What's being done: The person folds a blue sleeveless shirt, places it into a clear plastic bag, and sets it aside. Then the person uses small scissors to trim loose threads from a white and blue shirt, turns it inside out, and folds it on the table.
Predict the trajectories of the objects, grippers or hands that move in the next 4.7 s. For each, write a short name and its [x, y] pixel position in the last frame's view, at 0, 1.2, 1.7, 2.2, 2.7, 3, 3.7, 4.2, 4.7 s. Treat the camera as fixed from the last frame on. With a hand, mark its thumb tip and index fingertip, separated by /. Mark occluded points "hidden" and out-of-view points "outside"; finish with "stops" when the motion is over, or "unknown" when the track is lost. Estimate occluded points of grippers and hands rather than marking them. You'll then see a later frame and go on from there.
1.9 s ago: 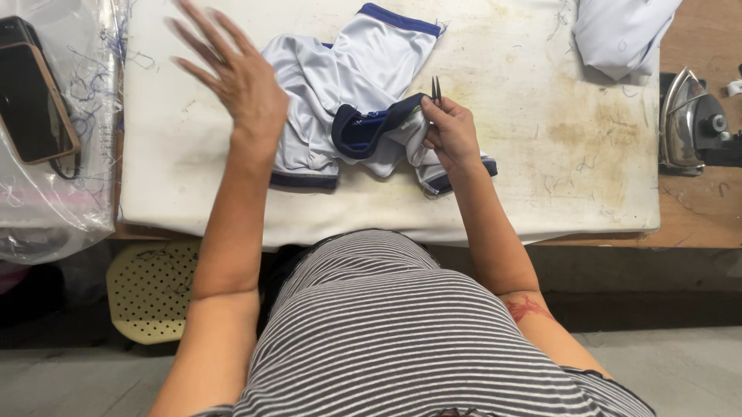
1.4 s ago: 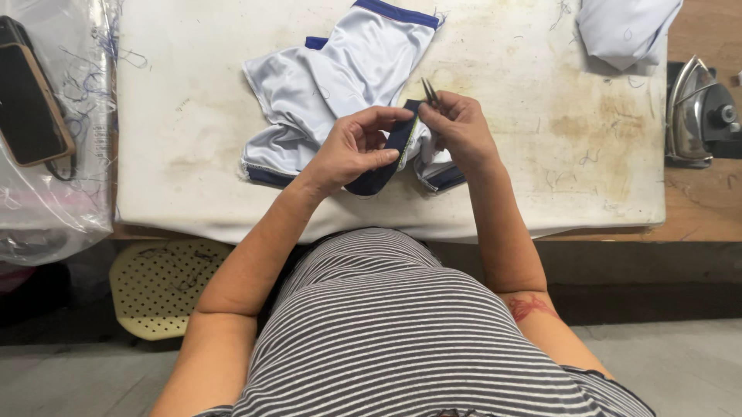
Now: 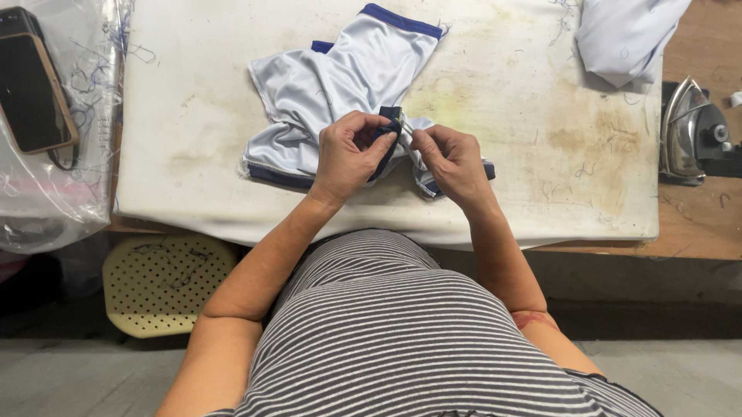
small thread scissors: [412, 132] [416, 130] [412, 131] [425, 114] [400, 113] [404, 105] [387, 134] [383, 131] [377, 131]
left hand: [393, 134]/[389, 126] [394, 135]/[392, 123] [391, 137]/[390, 124] [365, 117]/[363, 104] [371, 131]/[362, 127] [368, 138]/[381, 132] [366, 142]/[377, 116] stops
right hand: [416, 135]/[410, 150] [415, 134]/[420, 137] [412, 132]/[419, 140] [408, 121]/[410, 115] [386, 127]/[389, 126] [387, 118]/[389, 120] [388, 135]/[384, 142] [376, 139]/[381, 138] [376, 137]/[375, 141]

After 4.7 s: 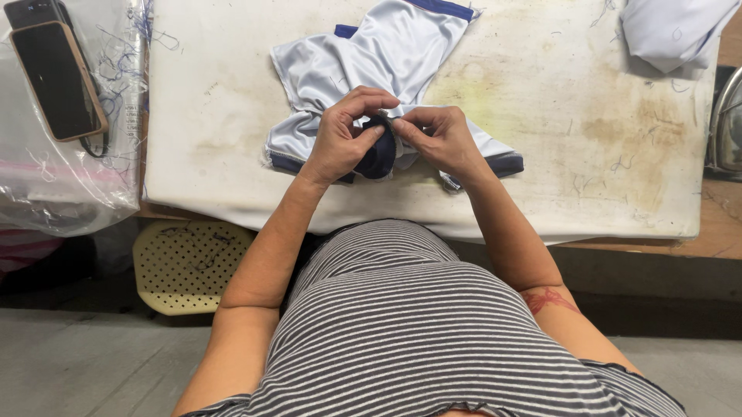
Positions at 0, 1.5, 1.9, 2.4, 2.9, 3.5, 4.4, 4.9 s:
white shirt with blue trim: [365, 81] [389, 115] [386, 118] [383, 119] [383, 109] [385, 115] [382, 117] [393, 113]
small thread scissors: [397, 119] [409, 111] [412, 104] [416, 105] [357, 129] [454, 99] [419, 113] [511, 90]
left hand: [379, 132]/[394, 107] [334, 139]/[338, 113] [346, 148]/[333, 125] [319, 123]/[314, 124] [330, 113]/[326, 117] [324, 133]/[320, 124] [323, 125]/[319, 125] [330, 142]/[309, 145]
right hand: [395, 126]/[395, 130] [396, 117]/[395, 107] [396, 113]/[394, 103] [396, 111]/[396, 106] [350, 131]/[365, 127] [437, 104]/[458, 98] [408, 119]/[418, 110] [490, 105]/[509, 94]

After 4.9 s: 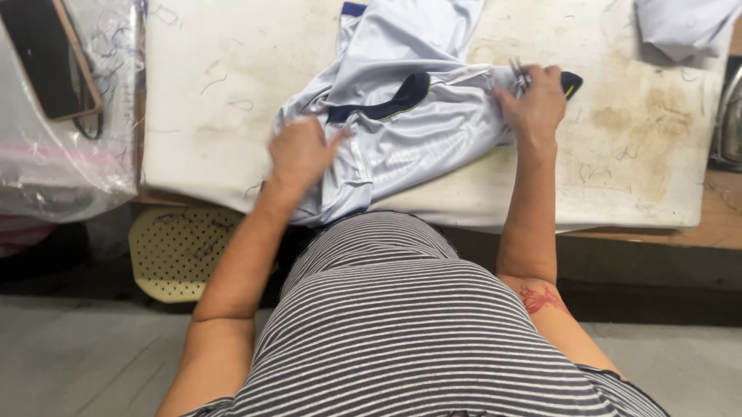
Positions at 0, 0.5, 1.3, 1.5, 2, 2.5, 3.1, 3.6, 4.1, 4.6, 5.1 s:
white shirt with blue trim: [400, 98] [438, 10] [397, 61] [400, 67] [404, 68] [403, 73] [421, 67] [459, 86] [469, 86] stops
small thread scissors: [519, 76] [739, 13] [503, 118] [507, 122] [446, 133] [426, 149] [538, 110] [402, 111] [411, 98] [409, 73] [390, 90]
left hand: [334, 127]/[312, 130] outside [292, 110]/[284, 108] [346, 126]/[337, 117] [400, 132]/[395, 133] [396, 130]/[391, 134] [359, 165]/[366, 159] [293, 108]/[302, 93] [369, 117]/[367, 108] [372, 131]/[374, 132] [364, 137]/[352, 135]
right hand: [497, 92]/[517, 81] [679, 13]/[700, 7] [491, 122]/[507, 108] [499, 126]/[505, 112] [431, 130]/[433, 132] [422, 156]/[432, 149] [541, 114]/[546, 101] [397, 114]/[391, 94] [388, 126]/[386, 85] [400, 76]/[381, 94] [365, 118]/[371, 116]

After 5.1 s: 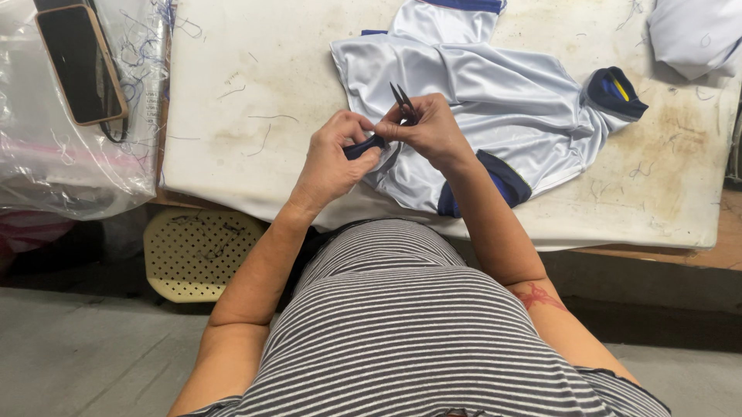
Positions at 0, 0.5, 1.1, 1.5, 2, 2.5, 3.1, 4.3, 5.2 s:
white shirt with blue trim: [487, 102] [483, 101] [482, 102] [482, 102] [481, 103] [480, 101] [469, 106] [353, 72] [340, 76]
small thread scissors: [403, 103] [417, 104] [386, 136] [385, 136] [389, 137] [396, 129] hidden [444, 175] [482, 104]
left hand: [377, 148]/[366, 147] [369, 150]/[379, 127] [372, 148]/[382, 122] [376, 155]/[390, 127] [369, 155]/[391, 129] [370, 149]/[378, 114] [310, 148]/[290, 134] [215, 2]/outside [417, 150]/[416, 136]
right hand: [379, 130]/[384, 128] [416, 94]/[402, 112] [385, 133]/[387, 149] [391, 138]/[397, 153] [393, 143]/[407, 154] [400, 130]/[403, 141] [470, 177]/[489, 160] [453, 192]/[438, 165] [461, 107]/[458, 111]

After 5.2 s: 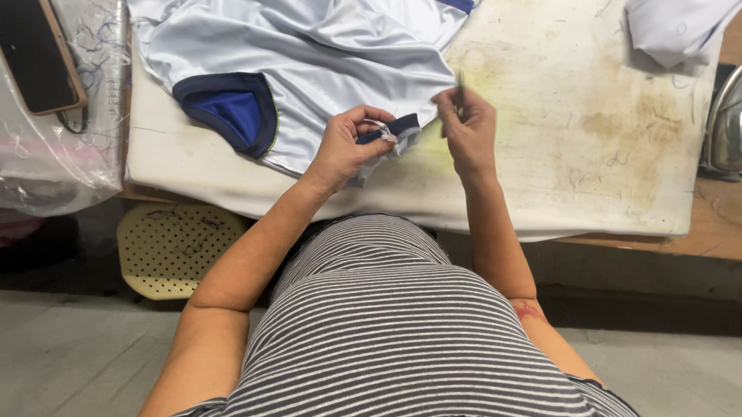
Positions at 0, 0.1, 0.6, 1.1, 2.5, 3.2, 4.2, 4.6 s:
small thread scissors: [459, 93] [457, 106] [420, 92] [401, 75] [395, 112] [407, 94] [385, 131] [397, 120]
left hand: [395, 140]/[394, 126] [387, 134]/[387, 119] [381, 126]/[385, 115] [365, 126]/[371, 104] [363, 128]/[349, 84] [364, 135]/[377, 121] [367, 138]/[379, 111] [368, 139]/[376, 105]
right hand: [439, 96]/[435, 101] [431, 100]/[432, 105] [393, 110]/[396, 108] [403, 84]/[398, 85] [375, 137]/[374, 116] [417, 102]/[402, 110] [387, 133]/[397, 139] [392, 122]/[395, 127]

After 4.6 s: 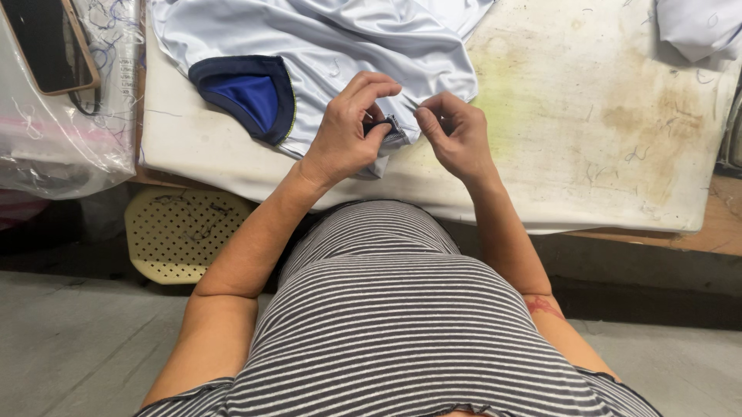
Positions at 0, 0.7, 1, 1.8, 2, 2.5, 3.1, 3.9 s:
white shirt with blue trim: [327, 52] [327, 51] [328, 50] [329, 49] [328, 48] [329, 49] [333, 45] [336, 34]
small thread scissors: [417, 108] [414, 113] [419, 122] [432, 96] [443, 106] [409, 118] [448, 102] [515, 56]
left hand: [388, 127]/[399, 92] [367, 103]/[372, 77] [389, 135]/[384, 88] [391, 136]/[405, 121] [390, 132]/[407, 112] [389, 135]/[406, 106] [357, 122]/[372, 82] [161, 121]/[70, 93]
right hand: [413, 109]/[415, 115] [396, 129]/[399, 117] [398, 132]/[395, 112] [412, 107]/[412, 105] [456, 97]/[433, 107] [415, 115]/[412, 131] [449, 94]/[446, 113] [507, 57]/[509, 57]

